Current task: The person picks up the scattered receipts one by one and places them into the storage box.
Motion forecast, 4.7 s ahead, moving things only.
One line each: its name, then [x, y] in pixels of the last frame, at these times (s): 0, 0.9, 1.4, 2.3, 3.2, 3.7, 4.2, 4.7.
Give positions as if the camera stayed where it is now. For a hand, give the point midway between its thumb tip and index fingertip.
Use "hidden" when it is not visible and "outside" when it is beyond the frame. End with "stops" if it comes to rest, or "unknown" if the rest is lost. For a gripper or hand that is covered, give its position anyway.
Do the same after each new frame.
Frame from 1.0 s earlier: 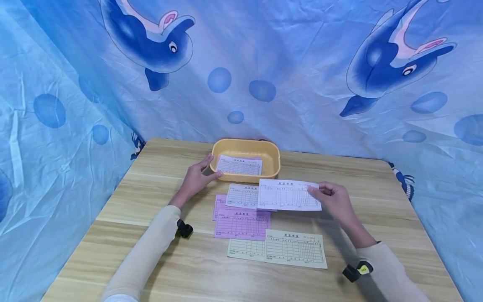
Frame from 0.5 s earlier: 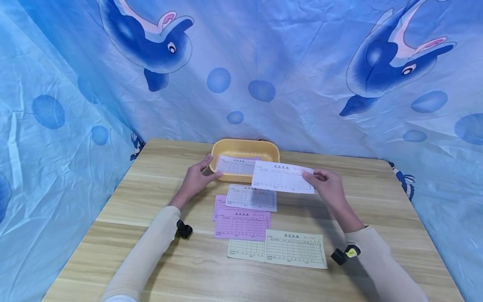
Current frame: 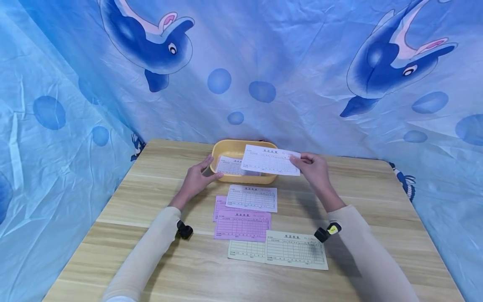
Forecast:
white receipt: [271, 160] [248, 154] [242, 158] [237, 165] stops
right hand: [289, 158] [264, 149] [255, 152] [248, 157] [267, 158] [291, 183] [303, 213] [311, 229]

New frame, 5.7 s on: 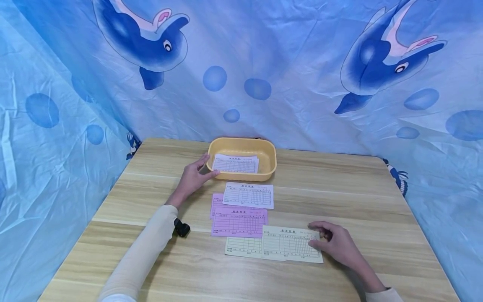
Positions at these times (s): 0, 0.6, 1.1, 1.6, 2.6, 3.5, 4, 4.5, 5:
pale green receipt: [291, 244] [292, 237] [293, 231] [293, 226] [288, 200] [272, 163] [260, 145] [247, 146] [239, 151]
right hand: [307, 238] [308, 236] [311, 229] [311, 223] [306, 196] [292, 161] [277, 143] [262, 142] [252, 147]

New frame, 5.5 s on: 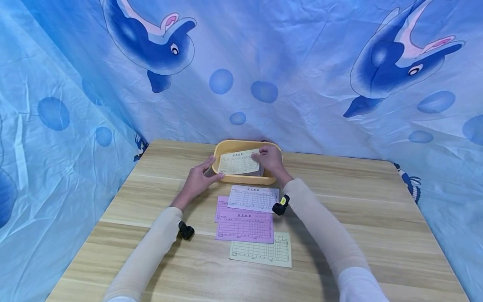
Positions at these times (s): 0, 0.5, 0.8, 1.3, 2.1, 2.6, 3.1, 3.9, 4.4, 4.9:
right hand: [255, 156] [249, 155] [254, 152] [264, 156] [277, 183] [274, 190] [272, 192] stops

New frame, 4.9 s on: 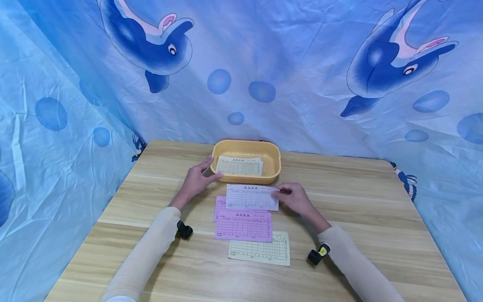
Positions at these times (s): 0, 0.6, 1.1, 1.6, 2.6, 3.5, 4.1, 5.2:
white receipt: [252, 197] [257, 195] [257, 188] [257, 177] [247, 152] [237, 162] [236, 166] [238, 167]
right hand: [268, 195] [271, 186] [274, 179] [274, 167] [263, 146] [249, 154] [248, 154] [268, 177]

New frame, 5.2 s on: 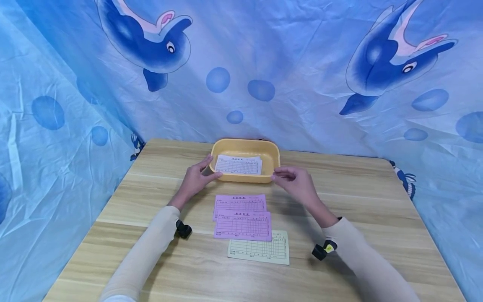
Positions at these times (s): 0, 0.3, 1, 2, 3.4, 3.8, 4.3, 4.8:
pink receipt: [243, 226] [243, 226] [243, 226] [243, 226] [247, 220] [248, 218] [248, 214] [250, 202]
right hand: [268, 175] [267, 193] [262, 213] [260, 219] [262, 213] [264, 209] [264, 205] [268, 195]

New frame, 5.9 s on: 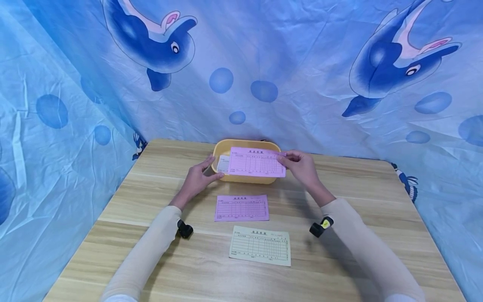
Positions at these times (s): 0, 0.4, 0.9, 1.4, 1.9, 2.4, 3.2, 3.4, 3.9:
pink receipt: [257, 162] [252, 153] [245, 153] [239, 159] [239, 163] stops
right hand: [274, 156] [270, 148] [260, 150] [254, 152] [252, 155] [253, 153] [264, 162] [270, 172] [276, 206]

